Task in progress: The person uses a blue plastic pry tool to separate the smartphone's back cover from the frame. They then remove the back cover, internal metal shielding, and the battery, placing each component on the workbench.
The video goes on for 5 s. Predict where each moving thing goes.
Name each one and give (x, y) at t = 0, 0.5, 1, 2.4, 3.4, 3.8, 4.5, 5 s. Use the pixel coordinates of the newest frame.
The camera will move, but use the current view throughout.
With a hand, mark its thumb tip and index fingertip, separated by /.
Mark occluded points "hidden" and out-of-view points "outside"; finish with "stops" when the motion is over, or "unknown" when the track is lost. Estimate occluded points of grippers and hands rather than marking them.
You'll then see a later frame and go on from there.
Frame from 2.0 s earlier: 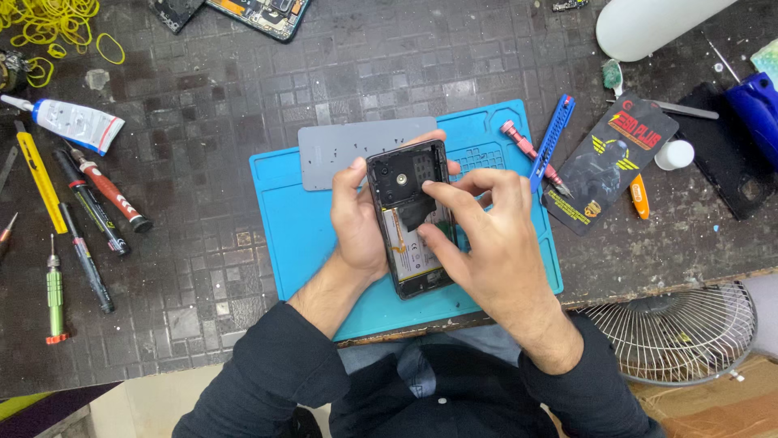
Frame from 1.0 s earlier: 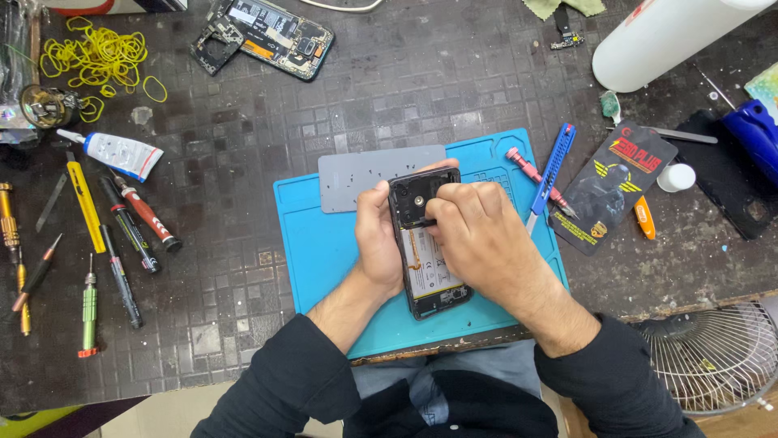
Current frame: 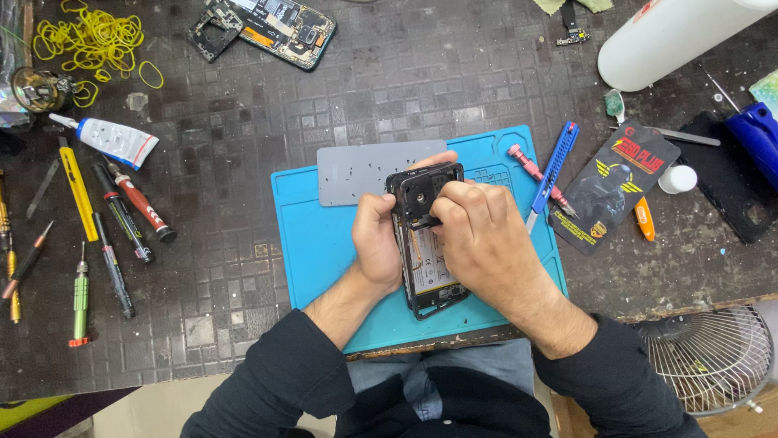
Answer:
black motherboard shield plate: (424, 193) (426, 194) (432, 192) (438, 184) (436, 134) (472, 72) (458, 91) (458, 91)
left hand: (389, 193)/(449, 157) (395, 194)/(450, 155) (395, 203)/(451, 155) (401, 184)/(455, 154) (389, 172)/(455, 160) (388, 180)/(452, 153) (385, 180)/(448, 156) (374, 182)/(430, 154)
right hand: (439, 228)/(437, 203) (439, 226)/(434, 203) (450, 216)/(442, 204) (476, 178)/(485, 156) (463, 105)/(459, 113) (508, 54)/(505, 61) (502, 69)/(512, 51) (419, 223)/(411, 211)

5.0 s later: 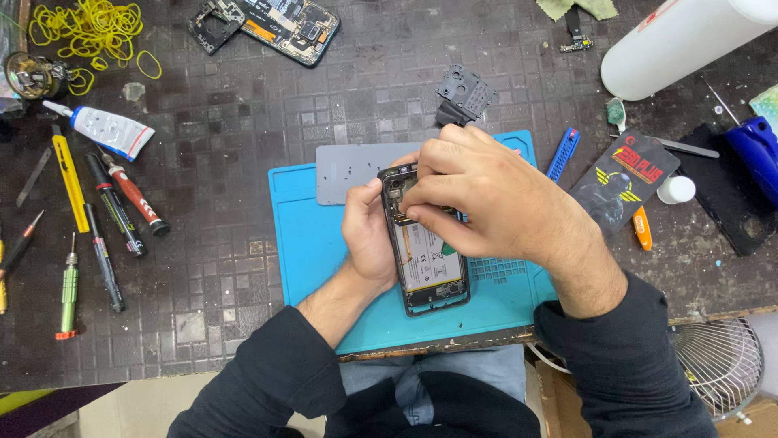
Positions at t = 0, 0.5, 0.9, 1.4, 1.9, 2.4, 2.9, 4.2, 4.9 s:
opened black smartphone: (425, 234) (422, 234) (423, 233) (427, 236) (420, 223) (393, 202) (392, 196) (420, 231) (418, 229)
black phone mid-frame: (427, 241) (424, 237) (424, 238) (427, 240) (421, 228) (400, 203) (411, 194) (462, 83) (462, 79)
silver phone battery: (429, 254) (427, 252) (428, 253) (430, 256) (427, 244) (407, 215) (404, 214) (425, 251) (421, 247)
blue utility knife: (562, 156) (562, 156) (562, 156) (562, 156) (562, 156) (562, 156) (562, 156) (562, 156) (605, 130)
black Zero Plus card package: (620, 185) (620, 185) (620, 185) (620, 185) (620, 185) (620, 185) (620, 185) (620, 185) (624, 164)
left hand: (374, 178)/(431, 152) (360, 172)/(429, 166) (365, 171)/(426, 155) (371, 173)/(416, 189) (362, 162)/(427, 138) (328, 167)/(380, 145) (318, 165)/(398, 143) (371, 170)/(438, 165) (370, 168)/(435, 162)
right hand: (419, 221)/(411, 208) (406, 208)/(397, 202) (412, 204)/(404, 204) (412, 205)/(405, 200) (421, 198)/(428, 135) (397, 266)/(407, 134) (416, 240)/(421, 115) (468, 124)/(505, 53) (582, 199)/(578, 177)

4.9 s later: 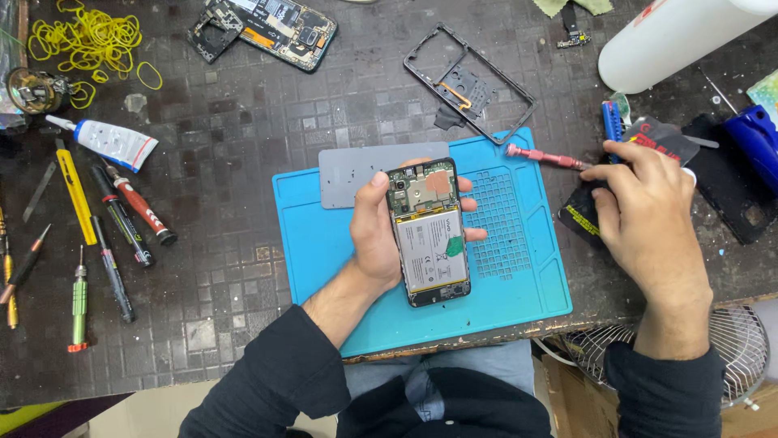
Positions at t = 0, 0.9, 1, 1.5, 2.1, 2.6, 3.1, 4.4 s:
blue utility knife: (613, 131) (603, 157) stops
left hand: (380, 172)/(444, 165) (402, 183)/(450, 167) (404, 183)/(447, 166) (410, 184)/(448, 161) (410, 186)/(447, 157) (410, 185)/(447, 158) (408, 183)/(448, 155) (396, 209)/(440, 157)
right hand: (588, 197)/(584, 176) (474, 222)/(463, 207) (473, 222)/(462, 203) (465, 217)/(459, 197) (466, 224)/(462, 199) (457, 216)/(459, 201) (453, 209)/(457, 200) (462, 212)/(484, 190)

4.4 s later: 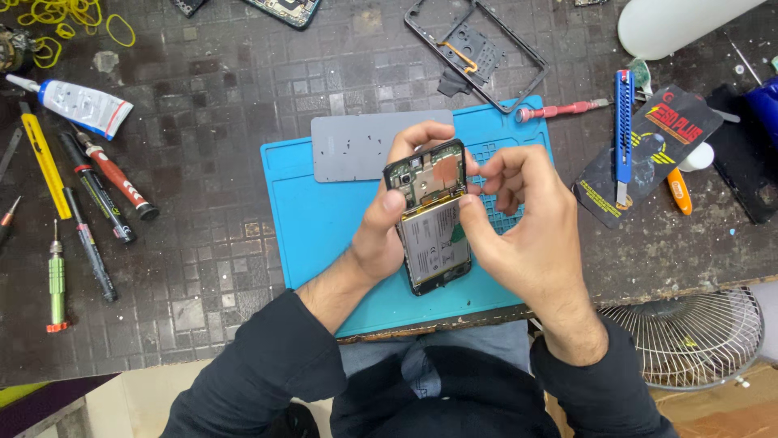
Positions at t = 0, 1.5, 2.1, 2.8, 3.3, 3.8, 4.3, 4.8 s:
left hand: (398, 194)/(447, 134) (425, 265)/(439, 163) (419, 242)/(441, 169) (423, 227)/(426, 178) (438, 219)/(406, 157) (423, 223)/(397, 169) (415, 219)/(396, 161) (407, 223)/(396, 147)
right hand: (468, 195)/(494, 173) (459, 209)/(476, 204) (462, 215)/(475, 210) (442, 254)/(477, 210) (443, 239)/(462, 236) (448, 237)/(465, 232) stops

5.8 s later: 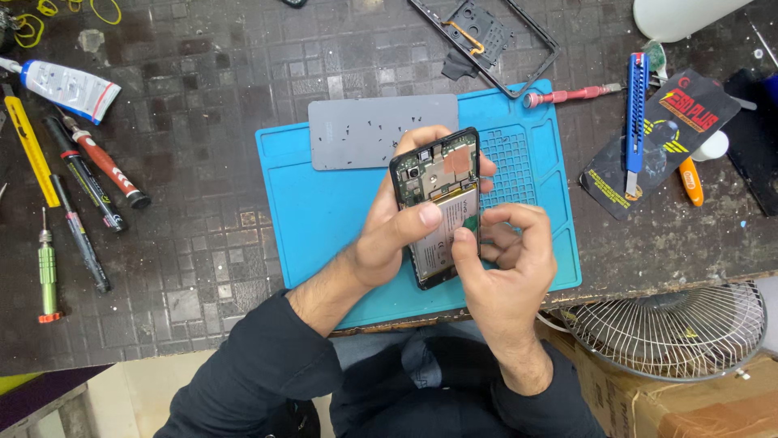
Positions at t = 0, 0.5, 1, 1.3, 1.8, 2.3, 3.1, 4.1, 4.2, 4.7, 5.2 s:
opened black smartphone: (438, 208) (439, 210) (430, 213) (428, 218) (423, 215) (425, 218) (425, 218) (428, 216) (428, 215) (424, 217) (426, 222)
silver phone battery: (442, 235) (441, 239) (433, 240) (430, 243) (427, 243) (431, 244) (428, 242) (515, 249) (528, 243) (536, 217) (533, 200)
left hand: (431, 214)/(452, 135) (437, 213)/(454, 133) (423, 205)/(445, 132) (421, 202)/(442, 132) (412, 206)/(434, 127) (414, 194)/(450, 138) (373, 146)/(463, 153) (382, 137)/(474, 153) (381, 134)/(474, 153) (378, 136)/(471, 146) (387, 141)/(474, 150)
right hand: (459, 233)/(490, 214) (476, 221)/(492, 206) (475, 227)/(480, 217) (447, 232)/(465, 230) (447, 236)/(463, 232) (475, 226)/(489, 216) (450, 232)/(471, 244) (572, 243)/(524, 258) (592, 236)/(536, 248) (589, 219)/(550, 188) (583, 200)/(549, 172)

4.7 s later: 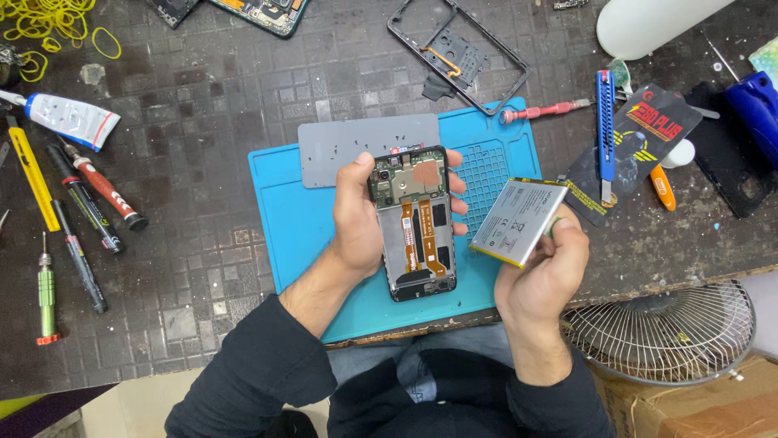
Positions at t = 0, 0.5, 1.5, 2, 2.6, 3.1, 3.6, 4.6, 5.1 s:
opened black smartphone: (413, 224) (415, 229) (415, 228) (403, 208) (389, 203) (364, 196) (351, 188) (358, 190) (352, 187)
silver phone battery: (519, 221) (515, 206) (474, 115) (466, 116) (466, 132) stops
left hand: (367, 149)/(455, 156) (376, 154)/(459, 160) (371, 157)/(456, 162) (344, 134)/(439, 136) (325, 134)/(422, 124) (277, 135)/(374, 107) (262, 141)/(360, 98) (278, 149)/(361, 105) (273, 150)/(357, 104)
right hand: (570, 223)/(533, 195) (563, 204)/(531, 179) (505, 81)/(523, 110) (491, 97)/(502, 107) (487, 120)/(505, 130) (427, 238)/(423, 225) (411, 250)/(402, 237) (409, 237)/(402, 227) (405, 241)/(404, 228)

